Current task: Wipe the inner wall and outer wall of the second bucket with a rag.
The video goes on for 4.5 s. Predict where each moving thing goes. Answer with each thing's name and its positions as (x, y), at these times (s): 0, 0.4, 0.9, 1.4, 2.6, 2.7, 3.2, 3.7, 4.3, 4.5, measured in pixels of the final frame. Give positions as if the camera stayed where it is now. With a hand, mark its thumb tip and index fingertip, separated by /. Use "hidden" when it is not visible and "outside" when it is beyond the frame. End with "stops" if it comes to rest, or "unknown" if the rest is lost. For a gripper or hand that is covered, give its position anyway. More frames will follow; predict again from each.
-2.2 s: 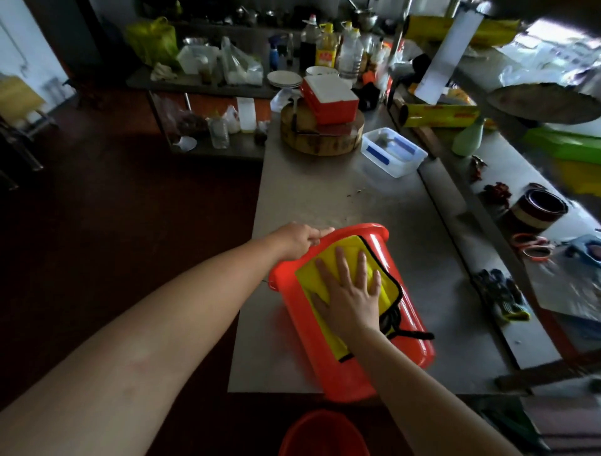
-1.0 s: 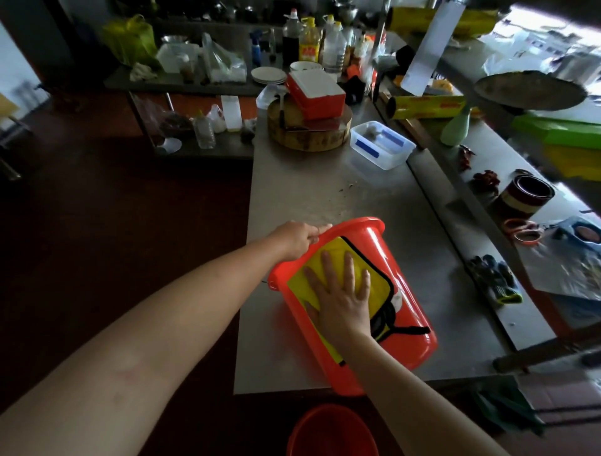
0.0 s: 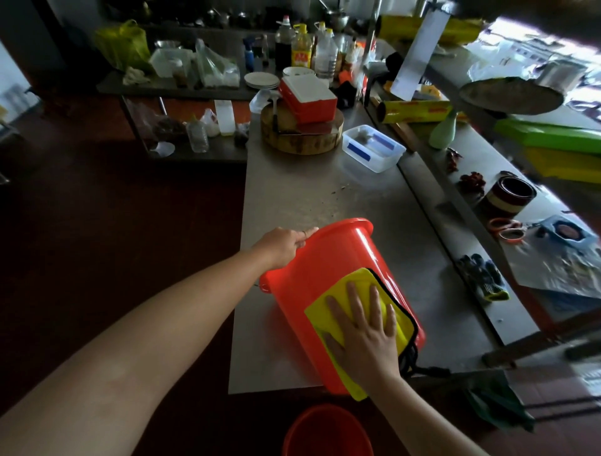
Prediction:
red plastic bucket with label and wire handle: (340, 303) (335, 306) (340, 304) (338, 306) (326, 315) (324, 315) (313, 318) (313, 319) (308, 324) (330, 330)
yellow rag with black trim: (362, 329) (341, 273) (382, 337) (371, 320) (372, 349) (370, 343) (331, 279) (367, 339) (361, 355) (365, 331)
left hand: (300, 241)/(314, 225) (287, 245)/(307, 227) (308, 236)/(314, 220) (316, 232)/(318, 226) (316, 231)/(317, 226) (312, 233)/(315, 228) (288, 237)/(292, 231) (290, 241)/(294, 237) (320, 234)/(318, 233) (328, 244)/(330, 240)
right hand: (325, 334)/(332, 300) (306, 269)/(319, 238) (348, 337)/(360, 299) (336, 315)/(349, 279) (337, 346)/(348, 307) (334, 337)/(346, 297) (299, 268)/(311, 239) (341, 332)/(350, 296) (334, 346)/(345, 305) (337, 318)/(350, 281)

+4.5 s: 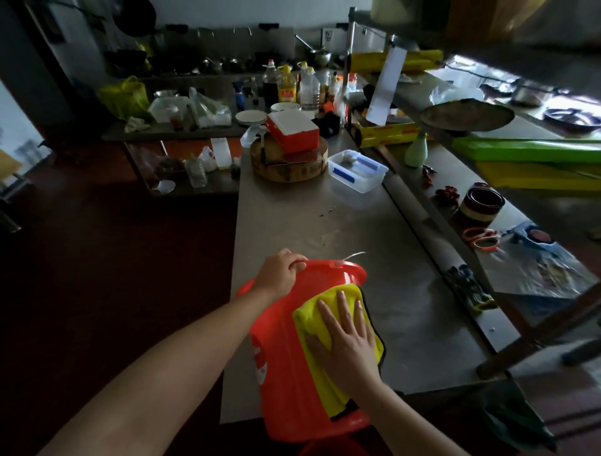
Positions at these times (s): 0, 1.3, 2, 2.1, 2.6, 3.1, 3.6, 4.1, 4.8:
red plastic bucket with label and wire handle: (308, 348) (332, 341) (331, 341) (329, 340) (329, 340) (328, 341) (335, 339) (330, 341) (330, 341)
yellow rag with black trim: (337, 346) (361, 311) (326, 326) (346, 321) (347, 329) (360, 333) (359, 347) (359, 349) (328, 364)
left hand: (301, 265)/(304, 261) (314, 267)/(307, 263) (309, 267)/(303, 261) (308, 267)/(302, 261) (311, 268)/(303, 261) (313, 268)/(306, 262) (323, 265)/(314, 260) (313, 267)/(306, 264) (308, 269)/(301, 265)
right hand: (309, 335)/(322, 299) (340, 294)/(352, 269) (296, 324)/(305, 290) (317, 313)/(330, 281) (310, 323)/(324, 290) (333, 322)/(346, 289) (321, 343)/(334, 307) (330, 342)/(345, 307) (294, 374)/(299, 336)

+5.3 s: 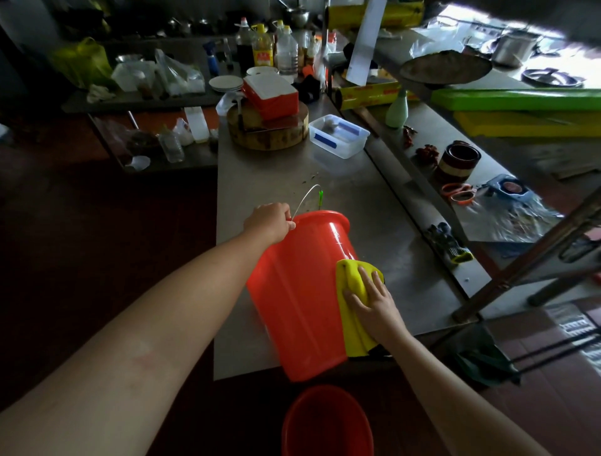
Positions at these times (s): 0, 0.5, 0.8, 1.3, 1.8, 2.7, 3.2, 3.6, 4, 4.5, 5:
red plastic bucket with label and wire handle: (312, 293) (315, 292) (312, 293) (309, 293) (314, 292) (315, 290) (310, 291) (305, 291) (300, 295) (299, 296) (295, 298)
yellow rag with black trim: (361, 307) (317, 328) (350, 326) (346, 333) (295, 284) (331, 311) (324, 273) (342, 314) (320, 272) (319, 284) (333, 323)
left hand: (294, 225)/(287, 222) (293, 225)/(285, 223) (296, 226)/(287, 223) (299, 227)/(288, 223) (298, 226)/(286, 221) (300, 224)/(291, 219) (292, 227)/(284, 221) (290, 228)/(282, 222) (274, 233)/(267, 228) (262, 236)/(257, 230) (285, 223)/(287, 216)
right hand: (345, 292)/(358, 266) (287, 352)/(288, 317) (325, 328)/(336, 294) (311, 338)/(323, 305) (266, 293)/(267, 261) (295, 311)/(307, 276) (292, 268)/(307, 238) (312, 313)/(326, 278) (289, 263)/(306, 235) (290, 279)/(306, 248) (303, 320)/(319, 283)

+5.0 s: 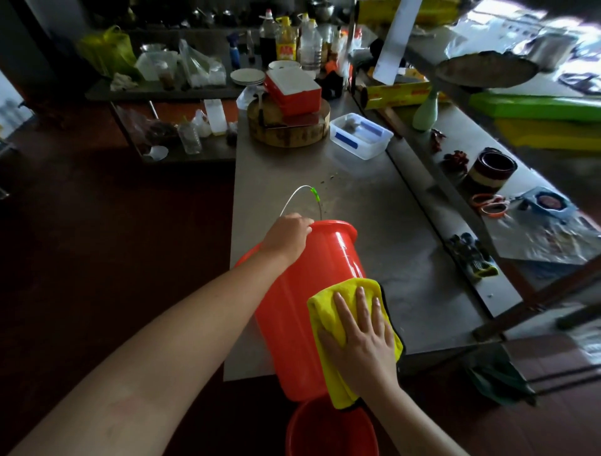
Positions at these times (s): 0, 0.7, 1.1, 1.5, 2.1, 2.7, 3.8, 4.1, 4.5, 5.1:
red plastic bucket with label and wire handle: (314, 307) (300, 314) (300, 316) (299, 323) (346, 319) (353, 330) (344, 333) (344, 333) (347, 333) (351, 330)
yellow rag with black trim: (355, 338) (317, 276) (336, 336) (339, 352) (357, 290) (380, 299) (386, 309) (357, 317) (338, 328) (378, 339)
left hand: (307, 228)/(309, 220) (275, 235)/(278, 234) (291, 234)/(294, 227) (328, 234)/(321, 236) (324, 241)/(328, 236) (338, 246)/(341, 243) (316, 252)/(316, 245) (315, 253)/(314, 245) (311, 252)/(312, 245) (324, 247)/(324, 241)
right hand: (322, 333)/(341, 293) (284, 267)/(302, 237) (303, 335)/(318, 294) (308, 345)/(322, 304) (320, 283)/(334, 248) (362, 282)/(379, 254) (369, 285)/(388, 265) (314, 316)/(330, 277) (305, 337)/(311, 295) (339, 336)/(356, 297)

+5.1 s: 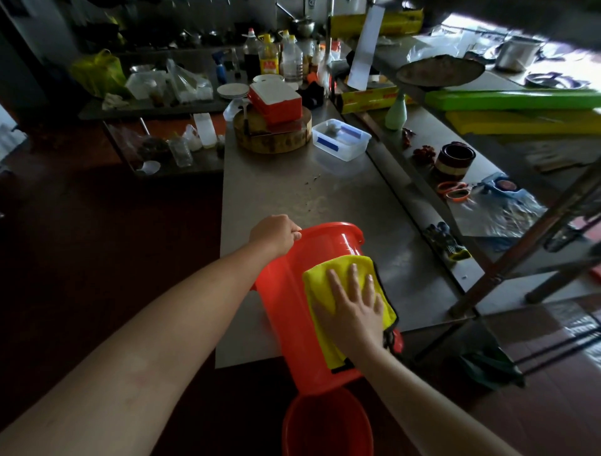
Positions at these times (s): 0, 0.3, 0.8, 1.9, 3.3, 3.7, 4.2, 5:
red plastic bucket with label and wire handle: (327, 306) (328, 306) (321, 303) (321, 306) (321, 307) (318, 308) (329, 311) (316, 312)
yellow rag with black trim: (348, 308) (323, 325) (388, 320) (346, 346) (330, 290) (337, 304) (360, 340) (359, 325)
left hand: (299, 232)/(299, 227) (296, 233)/(294, 229) (299, 232)/(302, 229) (291, 238)/(290, 233) (290, 239)/(287, 237) (284, 242)/(284, 238) (316, 234)/(316, 231) (291, 244)/(290, 241)
right hand: (313, 308)/(328, 273) (294, 340)/(295, 305) (372, 306)/(384, 284) (315, 369)/(316, 330) (297, 287)/(311, 254) (305, 301)/(319, 267) (330, 333)/(346, 296) (334, 318)/(349, 283)

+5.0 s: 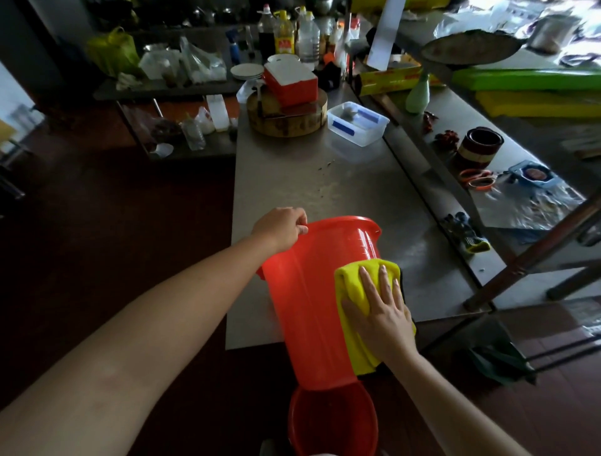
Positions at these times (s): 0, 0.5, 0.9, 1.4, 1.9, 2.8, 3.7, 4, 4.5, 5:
red plastic bucket with label and wire handle: (329, 299) (331, 302) (332, 300) (331, 300) (333, 300) (327, 304) (349, 289) (337, 289) stops
yellow rag with black trim: (373, 314) (371, 329) (356, 264) (384, 347) (377, 319) (374, 357) (368, 282) (344, 266) stops
left hand: (305, 229)/(304, 226) (303, 228)/(303, 224) (300, 228)/(302, 226) (300, 232)/(301, 236) (335, 220)/(332, 221) (319, 227)/(321, 221) (336, 212)/(335, 213) (323, 211)/(323, 207) (335, 200)/(327, 209) (334, 210)/(329, 209)
right hand: (347, 306)/(364, 271) (342, 316)/(362, 281) (325, 247)/(345, 222) (359, 335)/(377, 296) (350, 300)/(371, 269) (355, 346)/(372, 307) (336, 273)/(352, 241) (308, 261)/(320, 230) (301, 260)/(313, 229) (307, 258)/(320, 227)

